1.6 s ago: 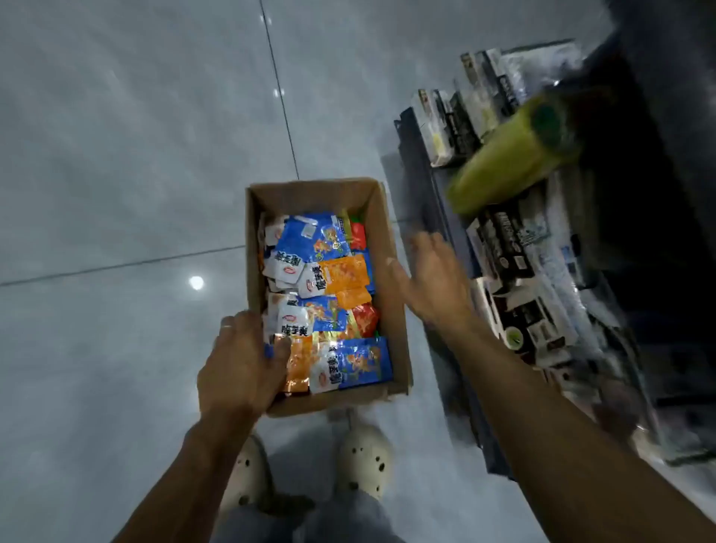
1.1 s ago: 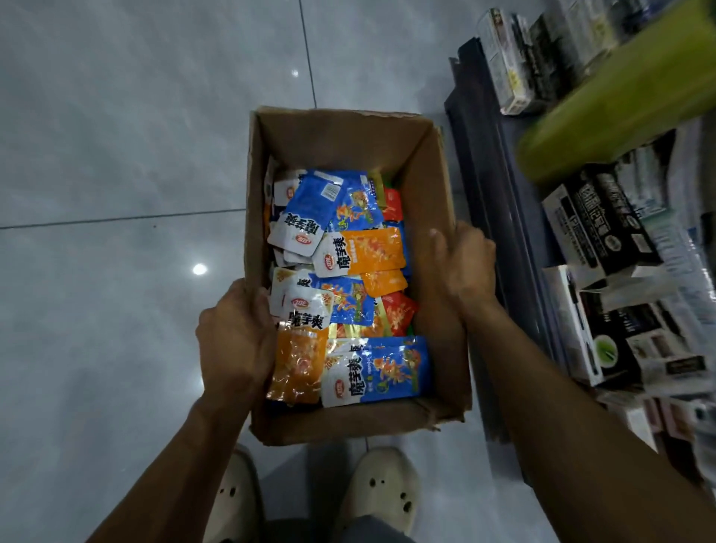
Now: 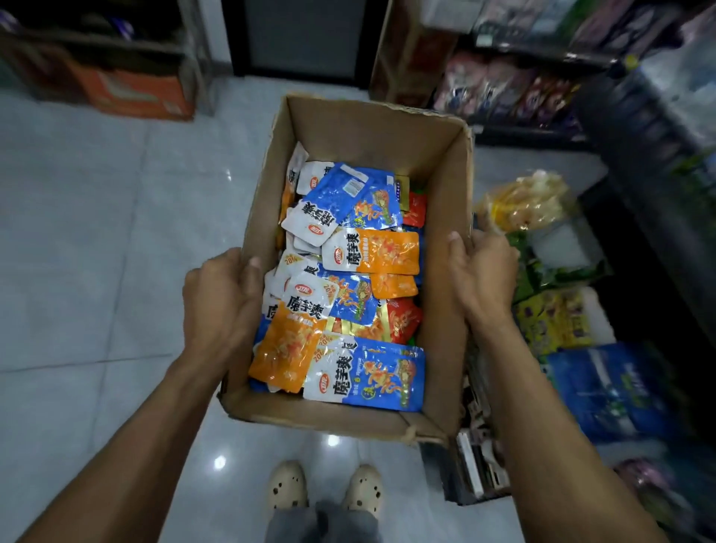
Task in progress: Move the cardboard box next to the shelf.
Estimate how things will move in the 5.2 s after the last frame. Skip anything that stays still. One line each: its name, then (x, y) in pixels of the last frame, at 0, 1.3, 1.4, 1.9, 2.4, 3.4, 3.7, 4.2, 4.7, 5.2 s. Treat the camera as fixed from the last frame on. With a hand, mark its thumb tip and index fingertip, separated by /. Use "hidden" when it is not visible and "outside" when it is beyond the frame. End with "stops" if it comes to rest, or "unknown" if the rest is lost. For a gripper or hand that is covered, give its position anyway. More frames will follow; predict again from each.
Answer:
open cardboard box: (352, 266) outside outside outside (643, 3) outside outside outside outside outside
left hand: (251, 254)/(250, 284) outside outside outside outside outside outside outside outside outside
right hand: (456, 230)/(459, 264) outside outside (590, 2)/outside (699, 9)/(686, 19) outside outside outside outside outside

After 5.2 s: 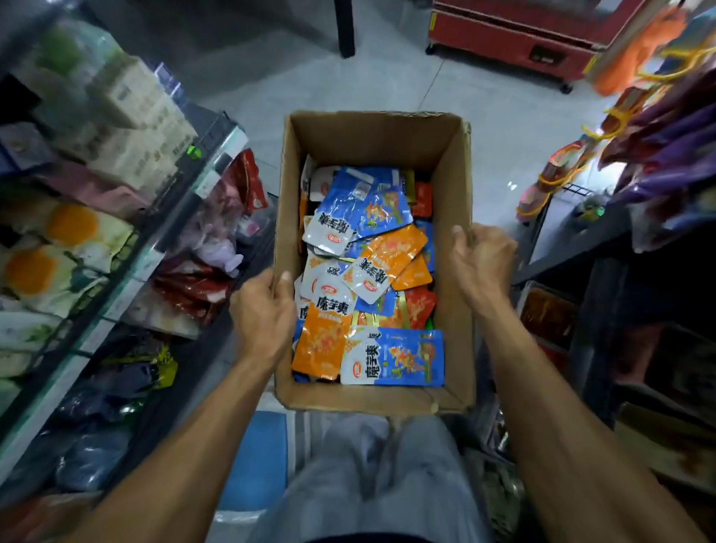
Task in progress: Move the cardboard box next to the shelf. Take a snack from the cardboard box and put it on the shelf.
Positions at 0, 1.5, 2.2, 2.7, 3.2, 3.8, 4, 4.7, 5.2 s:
open cardboard box: (376, 262) (376, 281) (370, 288) stops
pair of blue snack packets: (340, 210) (340, 210) (340, 210) (364, 279) (361, 287) (352, 302) (362, 288) (398, 273) (415, 290)
bunch of orange snack packets: (386, 262) (386, 262) (386, 262) (386, 262) (336, 294) (329, 303) (336, 301) (363, 277) (363, 291)
left hand: (281, 271)/(280, 300) (343, 263)/(341, 272) (338, 266)/(337, 275) (338, 267)/(335, 274) (336, 269)/(337, 276) (334, 277)/(333, 283) (334, 276)/(334, 283) (368, 277)/(365, 282) (372, 301)/(377, 298)
right hand: (461, 221)/(465, 240) (416, 278)/(410, 288) (370, 274)/(380, 265) (360, 292)/(384, 283) (362, 300)/(378, 290) (355, 312)/(363, 301) (367, 302)/(368, 300) (386, 287)/(390, 286) (403, 297)/(397, 297)

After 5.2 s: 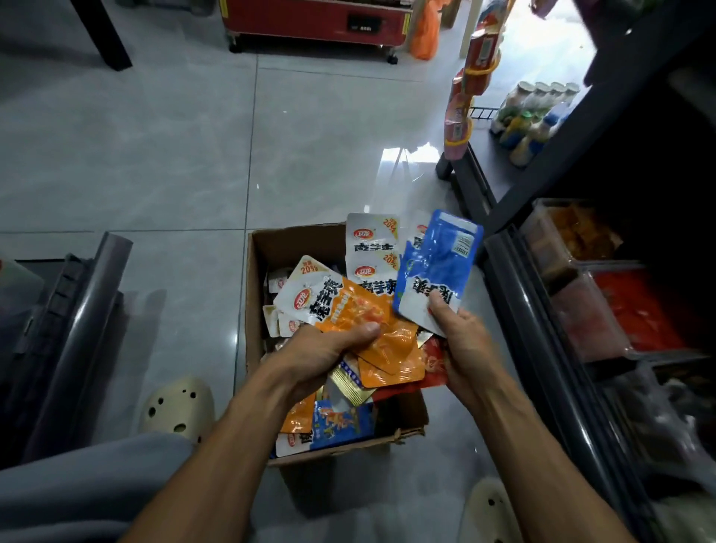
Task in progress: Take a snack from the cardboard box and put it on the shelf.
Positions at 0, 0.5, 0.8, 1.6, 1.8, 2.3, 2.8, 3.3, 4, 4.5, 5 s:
pair of blue snack packets: (439, 269) (642, 299) outside outside outside outside hidden hidden hidden hidden hidden
bunch of orange snack packets: (349, 319) (424, 358) (435, 351) (550, 312) (544, 301) (670, 336) outside hidden hidden hidden hidden
blue snack packet: (371, 252) (458, 259) (444, 253) (596, 208) (609, 212) outside hidden hidden hidden hidden hidden
yellow-green snack packet: (356, 375) (424, 431) (446, 438) (593, 438) (594, 434) (664, 473) outside hidden hidden hidden hidden
red snack packet: (420, 367) (535, 415) (542, 401) (705, 410) outside outside outside hidden hidden hidden hidden
left hand: (378, 333)/(374, 325) (458, 391)/(452, 363) (488, 377)/(465, 368) (640, 360)/(619, 358) (623, 368)/(637, 357) outside outside unknown
right hand: (425, 295)/(408, 304) (558, 311)/(523, 313) (666, 377)/(653, 426) outside outside outside unknown

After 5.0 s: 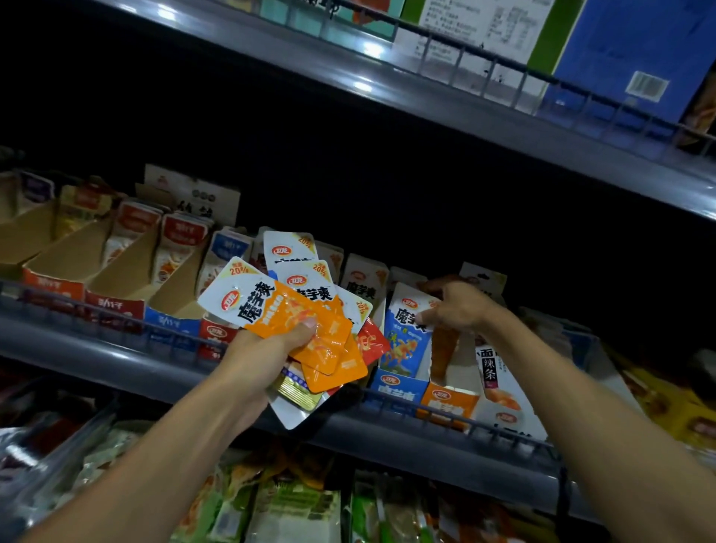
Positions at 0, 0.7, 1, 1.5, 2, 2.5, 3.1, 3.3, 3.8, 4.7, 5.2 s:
pair of blue snack packets: (407, 330) (400, 317) (415, 309) (415, 309) (415, 309) (415, 309) (415, 309) (415, 309) (415, 309) hidden hidden
bunch of orange snack packets: (286, 319) (282, 323) (290, 332) (333, 371) (366, 320) (385, 345) (480, 331) (457, 334) (446, 335) (443, 343) (443, 343)
blue snack packet: (291, 260) (291, 264) (315, 268) (301, 299) (314, 309) (331, 296) (363, 305) (365, 306) (376, 316) (404, 356) (432, 302)
yellow-green snack packet: (302, 383) (294, 390) (291, 402) (295, 434) (333, 413) (329, 408) (360, 370) (363, 370) (369, 381) (375, 424) (320, 353)
red snack packet: (358, 353) (354, 358) (367, 373) (371, 383) (376, 395) (384, 382) (394, 367) (392, 370) (401, 382) (405, 443) (348, 366)
left hand: (318, 321)/(310, 324) (312, 330)/(308, 331) (321, 347)/(320, 345) (335, 384)/(324, 352) (348, 373)/(338, 346) (351, 358)/(341, 330) (363, 348)/(357, 323) (365, 347)/(357, 321) (373, 358)/(368, 333) (382, 407)/(384, 372) (323, 357)/(314, 322)
right hand: (413, 316)/(422, 301) (420, 286)/(428, 278) (395, 273)/(401, 273) (326, 349)/(348, 304) (374, 317)/(387, 291) (420, 323)/(421, 325) (501, 312)/(507, 291) (465, 319)/(470, 296) (452, 321)/(459, 298) (408, 326)/(408, 306) (456, 282)/(455, 275)

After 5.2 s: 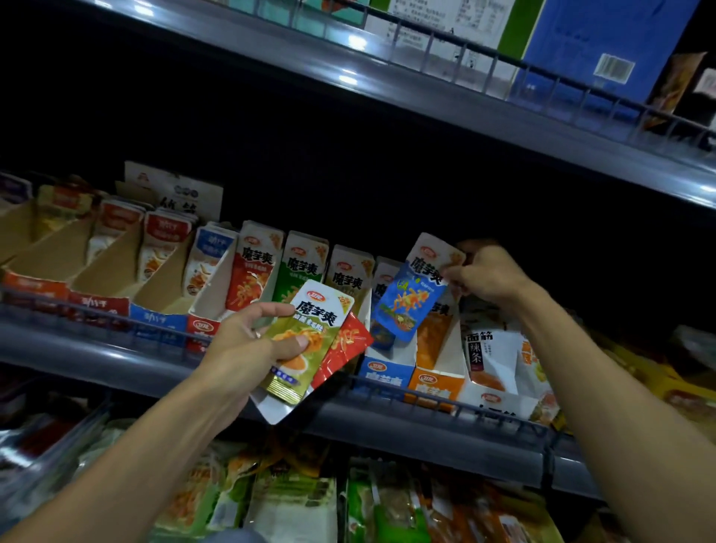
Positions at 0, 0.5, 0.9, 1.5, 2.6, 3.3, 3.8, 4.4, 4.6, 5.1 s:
blue snack packet: (414, 288) (391, 309) (391, 308) (375, 306) stops
yellow-green snack packet: (304, 341) (298, 335) (292, 340) (308, 325) (347, 296) (342, 296) (319, 293) stops
red snack packet: (333, 354) (323, 345) (317, 350) (305, 363) (237, 347) (237, 340) (241, 358) (262, 282) (251, 240) (242, 247)
left hand: (309, 345)/(299, 312) (301, 338)/(291, 301) (292, 346)/(282, 310) (289, 358)/(281, 320) (243, 343)/(236, 321) (241, 334)/(240, 311) (227, 307)/(226, 304) (209, 305)/(200, 320) (215, 310)/(198, 291) (210, 324)/(204, 297)
right hand: (439, 269)/(438, 262) (406, 281)/(411, 272) (405, 275)/(412, 265) (336, 289)/(345, 293) (349, 266)/(360, 259) (349, 250)/(361, 251) (274, 344)/(266, 345) (305, 262)/(308, 266) (291, 220)/(297, 221) (268, 222)/(279, 221)

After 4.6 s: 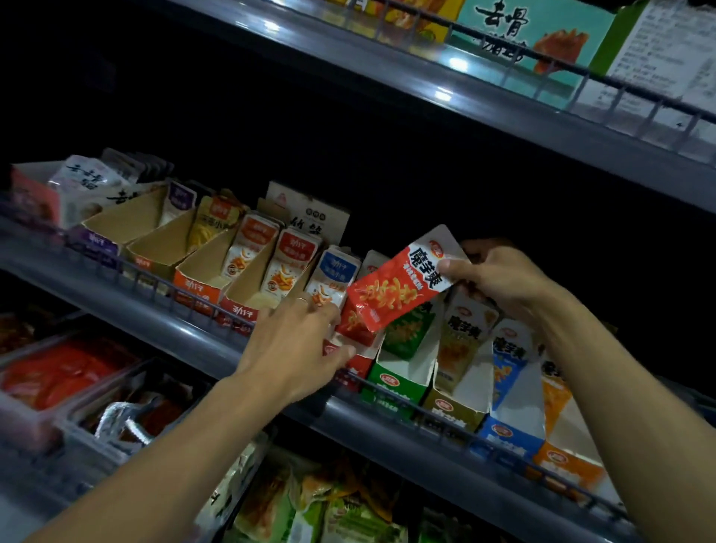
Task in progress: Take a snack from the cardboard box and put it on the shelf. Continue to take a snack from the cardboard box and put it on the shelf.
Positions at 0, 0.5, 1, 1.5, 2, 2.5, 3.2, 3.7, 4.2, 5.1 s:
red snack packet: (403, 280) (382, 281) (366, 301) (366, 301) (365, 301) (344, 307) hidden hidden hidden hidden
left hand: (357, 342)/(337, 318) (345, 353)/(336, 323) (347, 350)/(340, 320) (347, 348)/(340, 319) (345, 340)/(334, 316) (83, 476)/(51, 460) unknown
right hand: (435, 263)/(437, 263) (401, 258)/(410, 257) (384, 280)/(390, 271) (384, 277)/(388, 269) (378, 267)/(387, 260) (152, 344)/(172, 337) outside outside outside outside

